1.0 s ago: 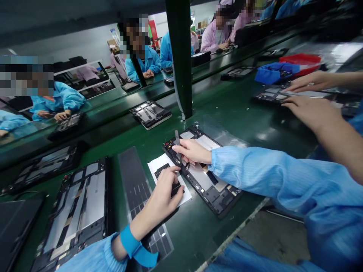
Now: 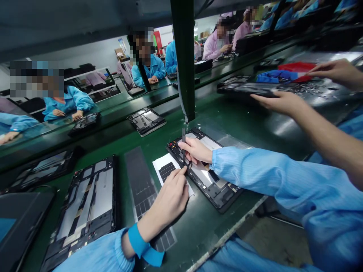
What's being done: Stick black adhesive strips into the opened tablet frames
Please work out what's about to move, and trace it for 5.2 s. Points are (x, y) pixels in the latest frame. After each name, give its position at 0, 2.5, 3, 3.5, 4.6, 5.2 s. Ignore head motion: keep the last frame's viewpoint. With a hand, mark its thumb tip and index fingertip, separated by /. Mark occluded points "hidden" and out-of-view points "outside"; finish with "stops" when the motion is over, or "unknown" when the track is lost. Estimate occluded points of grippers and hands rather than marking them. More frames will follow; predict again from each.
black tweezers: (184, 139) hidden hidden hidden (184, 174) (199, 158)
opened tablet frame: (206, 168) (115, 128) (95, 139) (54, 162) stops
opened tablet frame: (146, 121) (135, 129) (174, 132) (216, 166) (202, 168) (202, 168)
left hand: (187, 187)/(192, 183) (99, 132)/(102, 134) unknown
right hand: (179, 144)/(183, 148) (139, 122)/(141, 125) (188, 127)/(191, 130) (239, 158)/(238, 158) (177, 187)/(183, 187) (187, 163)/(196, 167)

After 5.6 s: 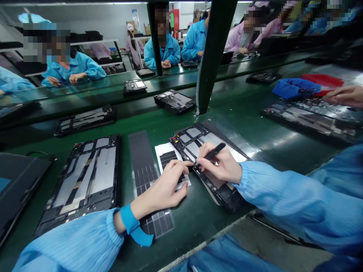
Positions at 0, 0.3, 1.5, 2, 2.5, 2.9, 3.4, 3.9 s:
black tweezers: (211, 154) (232, 147) (154, 175) (188, 139) (186, 137) (186, 136) (189, 135) (188, 133)
left hand: (184, 184)/(191, 179) (189, 187)/(196, 188) (146, 202)/(146, 191) (187, 181)/(185, 178) (186, 184)/(187, 188) (185, 183)/(190, 187) (187, 191)/(195, 192) (209, 209)/(208, 201)
right hand: (198, 160)/(202, 163) (211, 149)/(217, 155) (144, 186)/(151, 184) (183, 148)/(188, 152) (182, 144)/(184, 147) (183, 145)/(183, 147) (184, 141)/(186, 143) (182, 139)/(187, 145)

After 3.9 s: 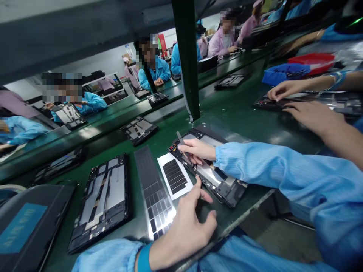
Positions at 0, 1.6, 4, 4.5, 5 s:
black tweezers: (181, 141) (199, 117) (227, 133) (230, 132) (235, 129)
opened tablet frame: (210, 164) (151, 115) hidden (116, 139) (116, 139)
opened tablet frame: (139, 130) (139, 130) (157, 142) (217, 149) (194, 167)
left hand: (209, 208)/(209, 201) (134, 112)/(135, 114) (125, 159)/(131, 158) (189, 180)/(190, 165) (179, 188)/(180, 172)
right hand: (177, 148)/(182, 152) (195, 121)/(200, 125) (223, 136)/(220, 130) unknown

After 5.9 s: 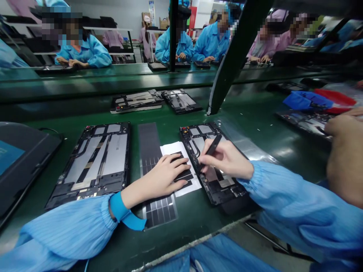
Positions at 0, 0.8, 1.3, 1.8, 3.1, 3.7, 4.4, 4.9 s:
black tweezers: (211, 150) (212, 150) (233, 138) (159, 181) (166, 185) (209, 134) (199, 130) (200, 130)
left hand: (187, 183)/(193, 168) (186, 170)/(188, 167) (189, 177)/(195, 177) (148, 194)/(151, 180) (155, 200)/(153, 178) (174, 177)/(163, 174) (185, 169)/(186, 170) (186, 171)/(189, 177)
right hand: (197, 159)/(204, 159) (199, 149)/(204, 157) (216, 136)/(221, 143) (148, 198)/(154, 196) (155, 201)/(159, 198) (195, 137)/(201, 142) (192, 134)/(194, 138) (192, 133)/(194, 138)

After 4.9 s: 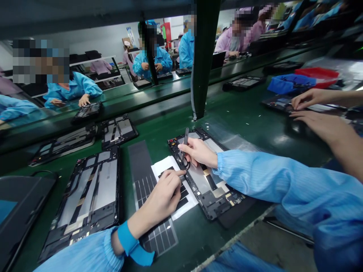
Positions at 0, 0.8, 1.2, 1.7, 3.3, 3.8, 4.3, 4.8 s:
black tweezers: (185, 141) (187, 139) (189, 131) hidden (191, 142) (191, 142) (213, 144) (243, 147)
opened tablet frame: (206, 172) (206, 172) (206, 172) (212, 158) (93, 134) stops
opened tablet frame: (119, 131) (119, 131) (119, 131) (119, 131) hidden hidden (165, 138) (225, 168)
left hand: (178, 187)/(181, 195) (179, 188)/(185, 187) (188, 184)/(185, 188) (181, 141)/(181, 150) unknown
right hand: (178, 146)/(182, 150) (181, 143)/(184, 146) (185, 135)/(192, 145) (213, 132)/(216, 140) (188, 146)/(190, 149) (188, 146)/(191, 149) (193, 117)/(186, 131) (232, 153)/(229, 153)

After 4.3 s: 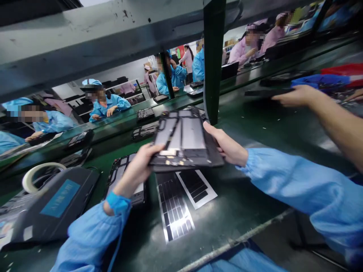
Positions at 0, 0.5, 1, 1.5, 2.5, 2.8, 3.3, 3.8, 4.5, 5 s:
black tweezers: (226, 147) (256, 148) (216, 174) (216, 177) (224, 161) (223, 163) (219, 141) (167, 183) (171, 162) (201, 148)
opened tablet frame: (183, 140) (241, 170) (227, 171) stops
left hand: (164, 146)/(160, 149) (200, 190)/(203, 176) (198, 194)/(201, 180) (201, 195)/(201, 180) (201, 188)/(208, 179) (201, 187)/(209, 178) (191, 180)/(199, 177) (162, 194)/(166, 190) (163, 193)/(167, 190) (205, 187)/(204, 183)
right hand: (205, 122)/(199, 134) (245, 153)/(243, 155) (205, 184)/(208, 187) (206, 189)/(209, 187) (211, 164)/(219, 170) (210, 166)/(216, 172) (203, 147)/(206, 149) (160, 193)/(164, 194) (163, 166)/(171, 168) (197, 156)/(202, 160)

